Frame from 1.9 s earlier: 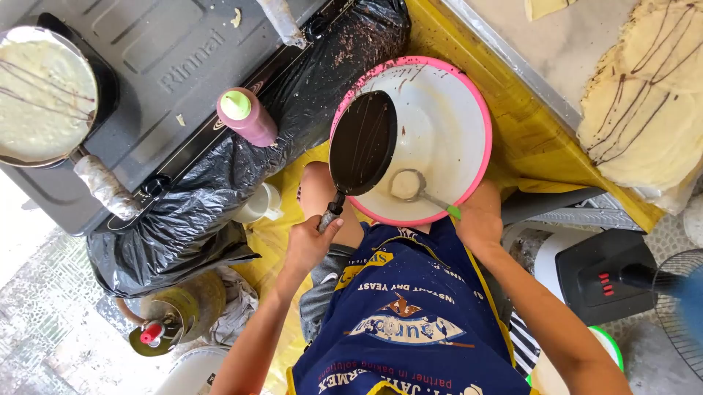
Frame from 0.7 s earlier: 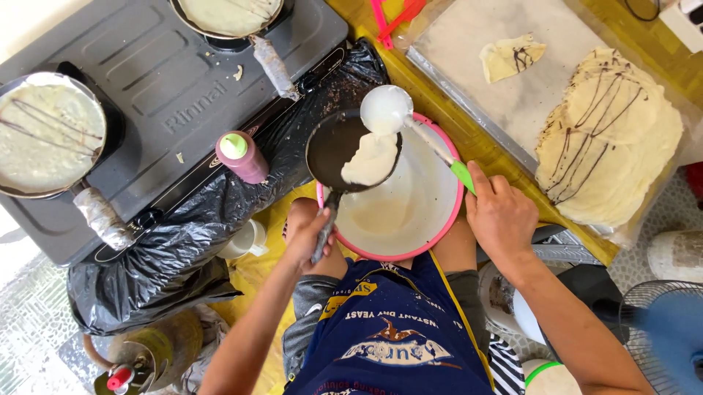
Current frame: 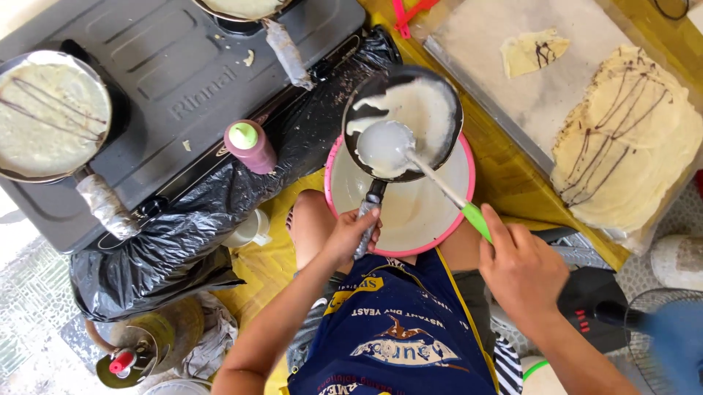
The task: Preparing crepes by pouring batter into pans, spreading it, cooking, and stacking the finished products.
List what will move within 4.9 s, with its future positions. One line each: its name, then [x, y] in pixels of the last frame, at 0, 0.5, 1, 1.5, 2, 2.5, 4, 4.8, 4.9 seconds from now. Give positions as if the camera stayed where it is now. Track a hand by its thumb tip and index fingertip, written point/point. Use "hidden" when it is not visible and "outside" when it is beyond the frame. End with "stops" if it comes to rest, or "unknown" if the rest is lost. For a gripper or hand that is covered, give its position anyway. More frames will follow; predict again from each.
black frying pan with wrapped handle: [402, 124] [405, 185] [416, 177] [444, 177] [439, 170] [413, 172] [396, 178] [373, 139] [366, 126]
ladle with green handle: [426, 172] [432, 183] [493, 157] [474, 156] [485, 164] [487, 158] [456, 162] [425, 235] [412, 237]
chocolate-striped crepe: hidden hidden hidden hidden hidden [413, 172] [396, 178] [373, 139] [366, 126]
left hand: [376, 211]/[378, 225] [382, 215]/[365, 226] [382, 255]/[379, 261] [402, 268]/[395, 268] [391, 259]/[386, 256] [371, 249]/[364, 252] [363, 248]/[357, 254] [346, 247]/[340, 238] [343, 245]/[339, 235]
right hand: [497, 234]/[490, 205] [466, 230]/[472, 212] [522, 222]/[530, 204] [524, 221]/[524, 198] [529, 232]/[540, 212] [512, 228]/[531, 208] [482, 224]/[487, 207] [448, 263]/[446, 251] [436, 270]/[440, 256]

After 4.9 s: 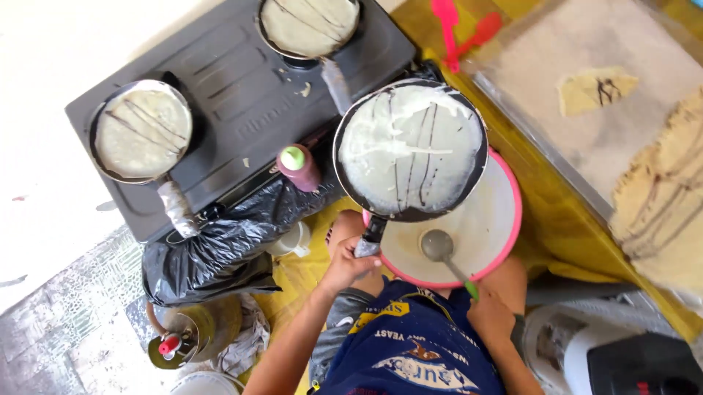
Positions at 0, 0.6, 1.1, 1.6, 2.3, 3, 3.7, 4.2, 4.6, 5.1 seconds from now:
black frying pan with wrapped handle: [410, 150] [168, 101] [302, 15] [307, 23] stops
black frying pan with wrapped handle: [309, 21] outside [521, 62] outside outside [625, 7] outside outside outside outside
chocolate-striped crepe: [309, 21] outside [521, 60] outside outside [678, 109] [632, 127] outside [699, 134] [699, 134]
chocolate-striped crepe: [410, 150] [168, 102] [302, 15] stops
left hand: [378, 264]/[374, 254] [245, 196]/[247, 201] [332, 76]/[336, 87] [307, 146]/[357, 168] [423, 249]/[422, 254] [561, 169]/[543, 169] [618, 121]/[614, 102] outside [681, 148]/[684, 124] [506, 155]/[491, 151]
right hand: [474, 301]/[480, 287] [318, 62]/[313, 78] [530, 185]/[509, 162] [633, 285]/[639, 276] outside [570, 151]/[519, 167] [642, 126]/[646, 122] outside outside [527, 189]/[541, 167]

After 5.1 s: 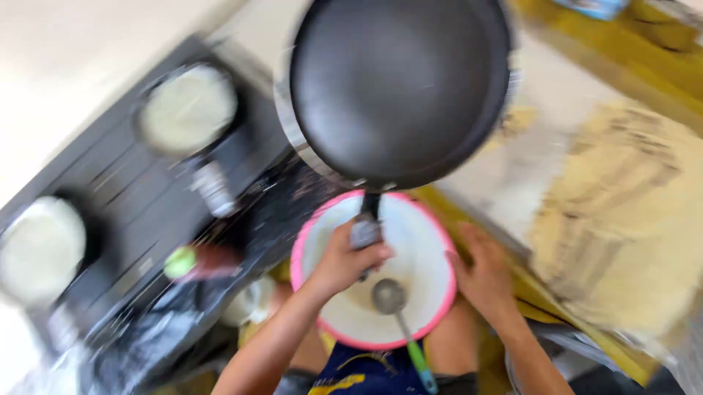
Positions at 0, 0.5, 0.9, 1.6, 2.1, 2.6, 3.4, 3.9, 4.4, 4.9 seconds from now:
black frying pan with wrapped handle: [398, 86] [9, 378] [213, 334] [258, 321] outside [251, 305] [273, 287] [307, 286] [288, 290] [322, 259]
ladle with green handle: [402, 326] [402, 326] [402, 326] [402, 326] [402, 326] [385, 315] [385, 295] [376, 294] [369, 274] [366, 311]
chocolate squeeze bottle with green cap: [203, 262] [214, 246] [314, 344] [368, 323] [191, 259] [201, 254] stops
left hand: [391, 251]/[377, 246] outside [260, 389]/outside [284, 385]/[288, 391] outside [289, 373]/[277, 382] [285, 325]/[266, 334] [311, 304]/[309, 319] [297, 313]/[308, 333] [343, 320]/[347, 334]
right hand: [446, 255]/[460, 227] [206, 271]/[218, 228] [321, 372]/[310, 310] [358, 339]/[372, 277] [195, 274]/[197, 237] [421, 321]/[415, 302] [426, 322]/[425, 309] [456, 353]/[443, 320] [449, 338]/[433, 313] [452, 394]/[436, 362]

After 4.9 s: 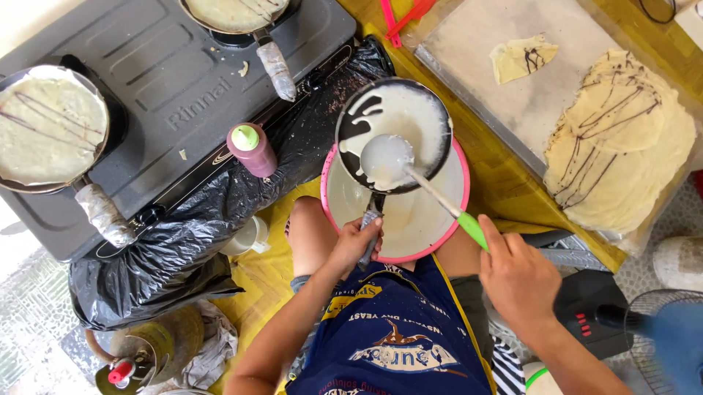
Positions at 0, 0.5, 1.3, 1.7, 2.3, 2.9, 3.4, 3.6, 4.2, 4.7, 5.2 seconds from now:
black frying pan with wrapped handle: [393, 135] [414, 189] [396, 181] [377, 178] [373, 164] [28, 137] [56, 136] [30, 146] stops
black frying pan with wrapped handle: [49, 128] [49, 128] [49, 128] [49, 128] [23, 144] [273, 4] [493, 147] [627, 165] [619, 124] [398, 83] [159, 227]
ladle with green handle: [424, 184] [440, 186] [418, 227] [400, 229] [410, 251] stops
chocolate-striped crepe: [49, 128] [49, 128] [49, 128] [49, 128] [19, 141] [253, 8] [495, 147] [639, 162] [601, 146] [570, 132] [570, 132]
left hand: [379, 220]/[379, 235] [378, 239]/[367, 252] [340, 240]/[326, 240] [317, 225]/[322, 229] [364, 249]/[361, 254] [101, 212]/[126, 221] [67, 213]/[125, 209] unknown
right hand: [493, 247]/[487, 215] [473, 235]/[479, 217] [444, 257]/[449, 248] [422, 262]/[427, 244] [58, 207]/[79, 224] [355, 160]/[311, 147] [533, 265]/[496, 237] [580, 268]/[575, 246] [623, 215]/[653, 189] [451, 213]/[436, 223] [236, 182]/[251, 137]

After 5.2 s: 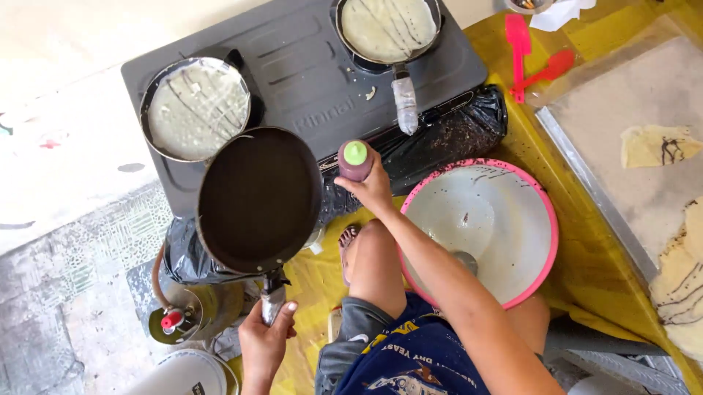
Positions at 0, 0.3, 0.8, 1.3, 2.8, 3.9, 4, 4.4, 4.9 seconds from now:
black frying pan with wrapped handle: [259, 200] [374, 212] [462, 242] [357, 192] [396, 195] [420, 200] [428, 194] [469, 205] [443, 193]
ladle with green handle: [467, 263] [467, 263] [467, 263] [467, 263] [464, 270] [481, 252] [505, 251] [540, 251] [543, 218]
chocolate squeeze bottle with green cap: [355, 161] [444, 245] [509, 280] [449, 193] [362, 154] stops
left hand: [291, 305]/[285, 308] [360, 300]/[348, 310] [421, 310]/[409, 318] [346, 298]/[342, 298] [380, 289]/[362, 296] [377, 274]/[352, 274] [388, 265]/[362, 267] [432, 250]/[422, 271] [407, 250]/[409, 273]
right hand: [338, 182]/[364, 146] [421, 261]/[448, 212] [499, 295]/[518, 261] [431, 210]/[468, 163] [476, 302]/[478, 301] [519, 297]/[512, 272] [553, 304]/[545, 277] [593, 316]/[592, 277] [585, 289]/[582, 255]

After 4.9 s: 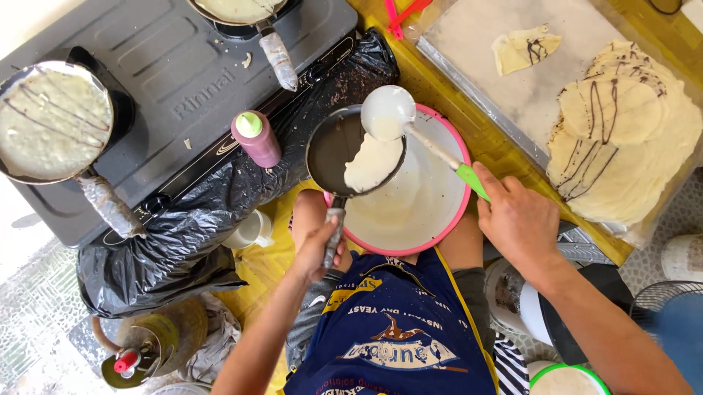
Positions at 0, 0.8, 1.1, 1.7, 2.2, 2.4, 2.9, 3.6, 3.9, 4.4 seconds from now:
black frying pan with wrapped handle: [238, 7] [238, 7] [238, 7] [238, 7] [238, 7] [238, 7] [238, 7] outside outside outside
black frying pan with wrapped handle: [355, 151] [397, 167] [402, 179] [429, 174] [384, 164] [389, 170] [379, 159] [479, 20] [541, 131] [619, 126]
ladle with green handle: [425, 142] [421, 170] [430, 174] [465, 160] [436, 211] [411, 223] [419, 236] stops
chocolate-striped crepe: [238, 7] [238, 7] [238, 7] [238, 7] [238, 7] [238, 7] [238, 7] [478, 15] [547, 127] hidden
left hand: [334, 216]/[344, 238] [372, 204]/[367, 226] [370, 221]/[355, 232] [378, 238]/[369, 247] [339, 235]/[321, 233] [330, 226]/[316, 228] [363, 225]/[365, 238] [281, 40]/[294, 54] [260, 74]/[313, 91] [327, 218]/[346, 238]
right hand: [489, 196]/[476, 167] [468, 220]/[468, 196] [463, 224]/[467, 200] [497, 219]/[506, 194] [462, 237]/[468, 240] [435, 237]/[436, 215] [310, 85]/[319, 84] [509, 136]/[484, 115] [563, 234]/[538, 209] [612, 218]/[642, 190]

